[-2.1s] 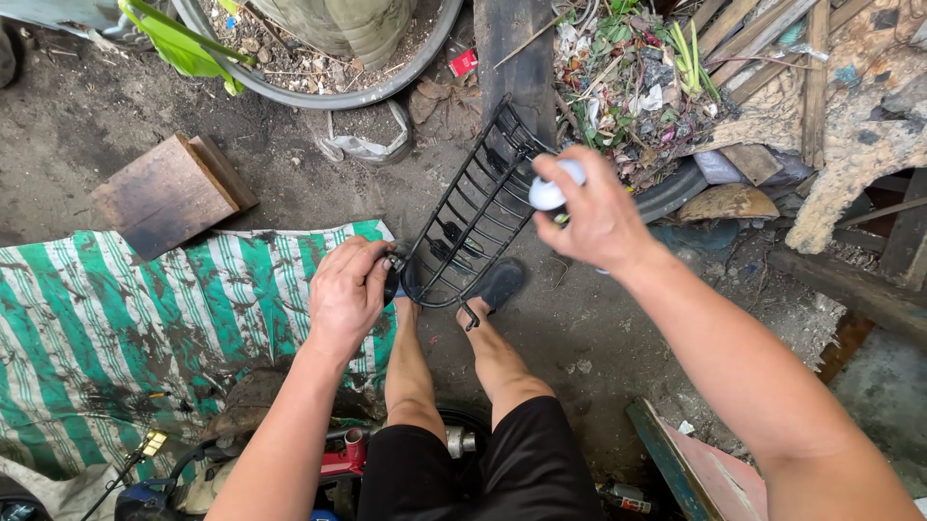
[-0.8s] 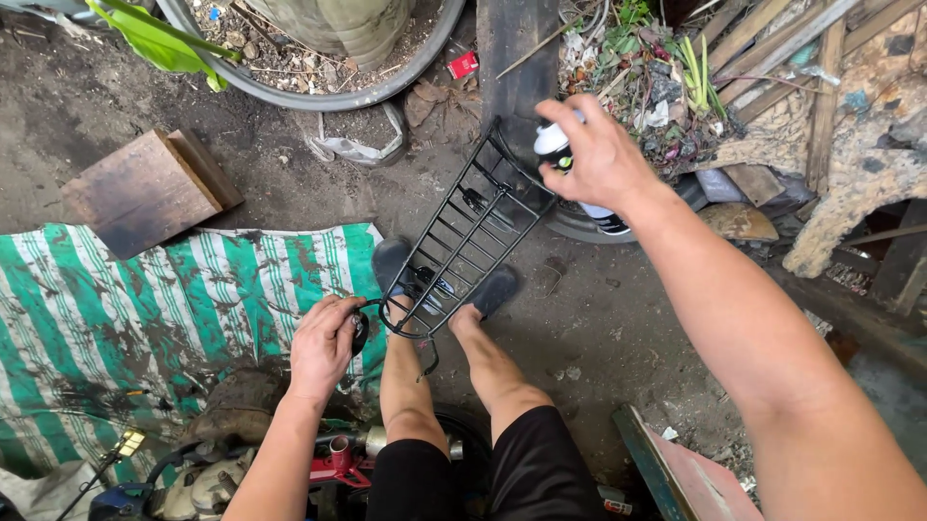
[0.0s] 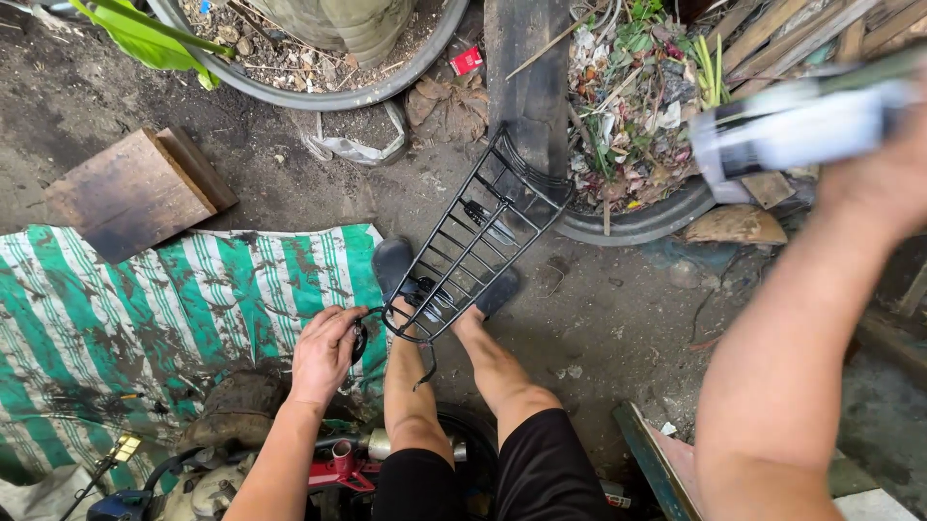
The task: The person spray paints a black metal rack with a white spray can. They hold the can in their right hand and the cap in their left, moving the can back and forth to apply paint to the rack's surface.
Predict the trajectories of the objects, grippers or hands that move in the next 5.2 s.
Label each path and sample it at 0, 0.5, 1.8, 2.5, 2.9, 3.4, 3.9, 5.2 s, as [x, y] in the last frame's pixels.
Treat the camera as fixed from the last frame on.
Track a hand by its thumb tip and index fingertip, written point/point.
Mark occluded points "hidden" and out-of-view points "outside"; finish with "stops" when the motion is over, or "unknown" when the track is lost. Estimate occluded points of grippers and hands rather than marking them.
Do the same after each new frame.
white spray paint can: [797, 127] [643, 269] [586, 267] [578, 295] [567, 311] [574, 284] [538, 286] [586, 258]
black spray can cap: [355, 342] [355, 336] [356, 324] [347, 324] [341, 323] [344, 325] [343, 322] [345, 331]
left hand: [352, 327]/[363, 309] [351, 320]/[361, 305] [353, 311]/[364, 298] [344, 308]/[358, 295] stops
right hand: [921, 68]/[916, 60] [643, 236]/[683, 186] [565, 244]/[594, 195] [559, 270]/[589, 236] [542, 291]/[571, 253] [554, 256]/[588, 219] [519, 262]/[546, 224] [558, 237]/[585, 186]

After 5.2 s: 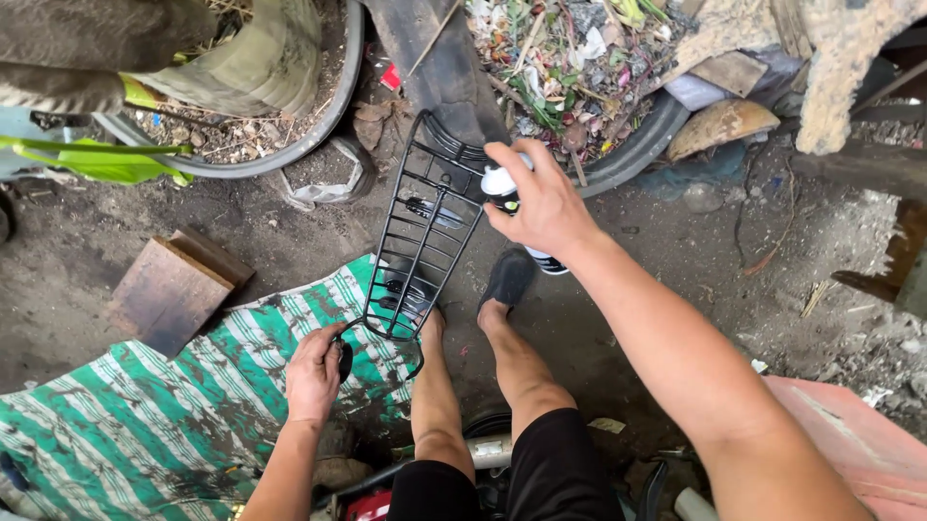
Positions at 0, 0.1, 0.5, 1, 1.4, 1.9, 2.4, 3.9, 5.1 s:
black metal wire rack: [427, 227] [425, 229] [432, 229] [435, 235] [443, 232] [447, 245] [451, 245] [525, 150] [445, 59]
white spray paint can: [521, 217] [504, 214] [509, 188] [529, 184] [785, 264] [662, 361] [612, 400] [730, 397] [783, 311]
black spray can cap: [343, 360] [343, 359] [346, 357] [346, 358] [353, 359] [368, 360] [378, 351] [421, 189] [349, 26]
left hand: [336, 340]/[343, 326] [336, 342]/[345, 327] [338, 343]/[345, 327] [342, 343]/[349, 327] [349, 341]/[356, 326] [370, 341]/[376, 330] [384, 324]/[387, 318] [420, 102]/[430, 123] outside
right hand: [490, 207]/[487, 149] [469, 207]/[455, 153] [470, 174]/[469, 108] [496, 159]/[516, 92] [900, 239]/[848, 208] [700, 327]/[714, 292] [610, 364]/[642, 311] [747, 346]/[720, 280] [890, 221]/[892, 192]

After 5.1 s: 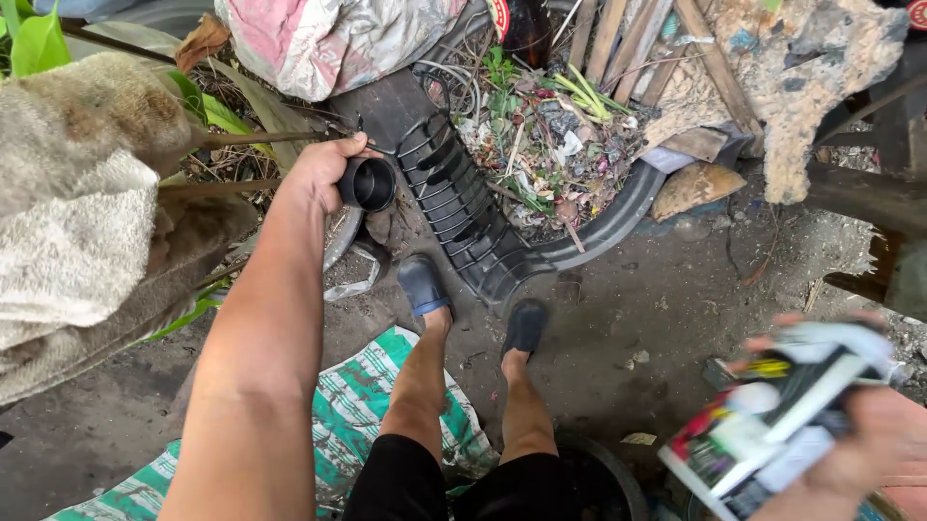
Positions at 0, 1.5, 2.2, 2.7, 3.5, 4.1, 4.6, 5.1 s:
black metal wire rack: [452, 195] [445, 206] [458, 220] [449, 234] stops
white spray paint can: [775, 420] [548, 372] [504, 401] [602, 361] [474, 214] [436, 199] [442, 192] [435, 191]
black spray can cap: [366, 184] [354, 198] [375, 193] [375, 244] [338, 449] [278, 453] [289, 453] [289, 454]
left hand: [366, 137]/[378, 153] [351, 160]/[359, 172] [374, 153]/[379, 165] [369, 194]/[378, 208] [309, 422]/[314, 414] [280, 438]/[282, 422] [292, 439]/[292, 423] [294, 439]/[294, 424]
right hand: [846, 344]/[843, 320] [540, 344]/[531, 298] [489, 373]/[497, 330] [615, 315]/[593, 289] [437, 193]/[444, 134] [407, 182]/[413, 126] [415, 173]/[425, 116] [407, 171]/[413, 117]

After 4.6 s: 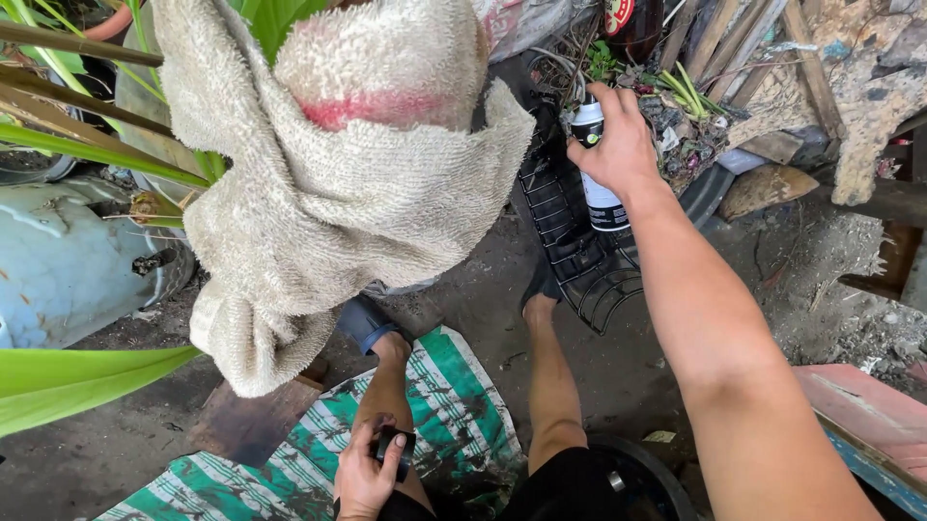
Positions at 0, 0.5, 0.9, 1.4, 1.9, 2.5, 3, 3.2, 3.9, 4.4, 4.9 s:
white spray paint can: [598, 166] [590, 166] [549, 190] [545, 270] [622, 416] outside outside outside outside [590, 385] [550, 289]
black spray can cap: [394, 449] [394, 449] [393, 450] [361, 447] outside outside outside outside outside outside [298, 472]
left hand: [399, 433]/[389, 417] [402, 432]/[391, 418] [400, 435]/[388, 418] [367, 426]/[352, 400] [335, 517]/[327, 490] outside outside outside outside [405, 504]/[383, 469] [309, 450]/[301, 431]
right hand: [571, 146]/[590, 87] [559, 145]/[579, 87] [524, 194]/[538, 141] [523, 242]/[550, 194] [681, 391]/[655, 374] outside outside outside outside [595, 362]/[646, 359] [569, 268]/[602, 280]

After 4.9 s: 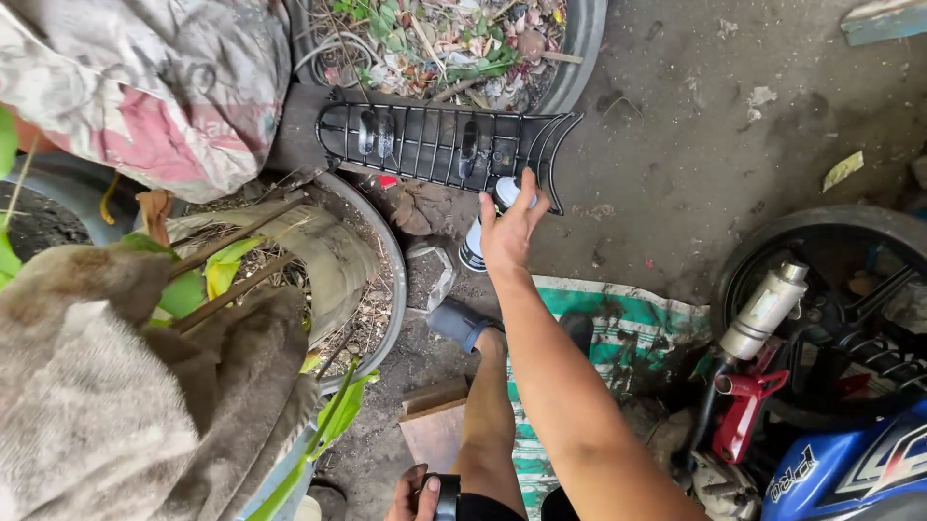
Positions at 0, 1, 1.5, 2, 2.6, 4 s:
white spray paint can: [490, 224] [507, 304] [681, 282] [881, 212] [920, 366] outside
black spray can cap: [442, 496] [467, 497] outside outside outside outside
left hand: [434, 480]/[427, 467] [460, 481]/[440, 463] outside/[523, 506] outside outside outside
right hand: [487, 194]/[526, 170] [489, 282]/[510, 236] [699, 227]/[690, 209] outside outside outside

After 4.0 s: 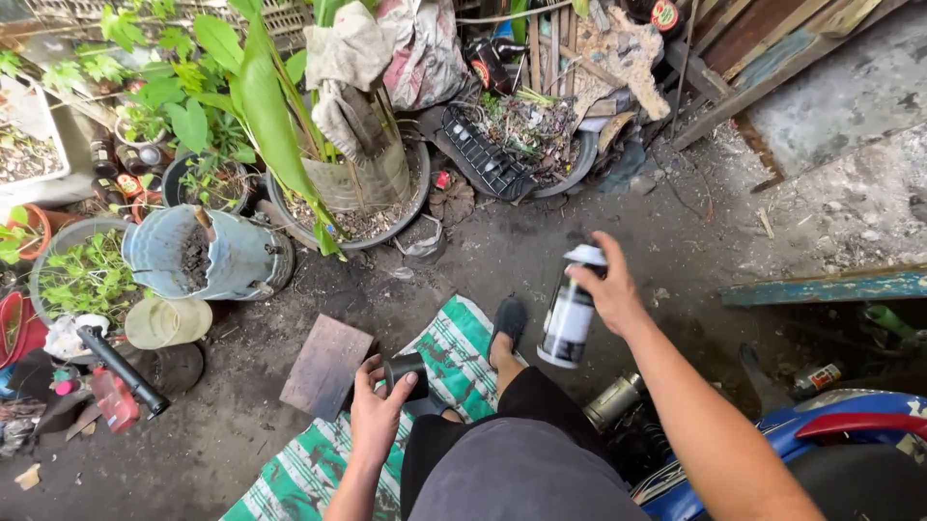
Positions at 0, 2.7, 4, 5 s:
white spray paint can: [572, 305] [548, 197] [546, 242] [625, 223]
black spray can cap: [406, 376] [491, 402] [501, 333] [511, 259]
left hand: [411, 372]/[378, 357] [500, 399]/[478, 402] [513, 323]/[477, 321] [519, 271]/[494, 232]
right hand: [570, 271]/[592, 235] [533, 196]/[547, 173] [532, 236]/[542, 214] [622, 215]/[637, 177]

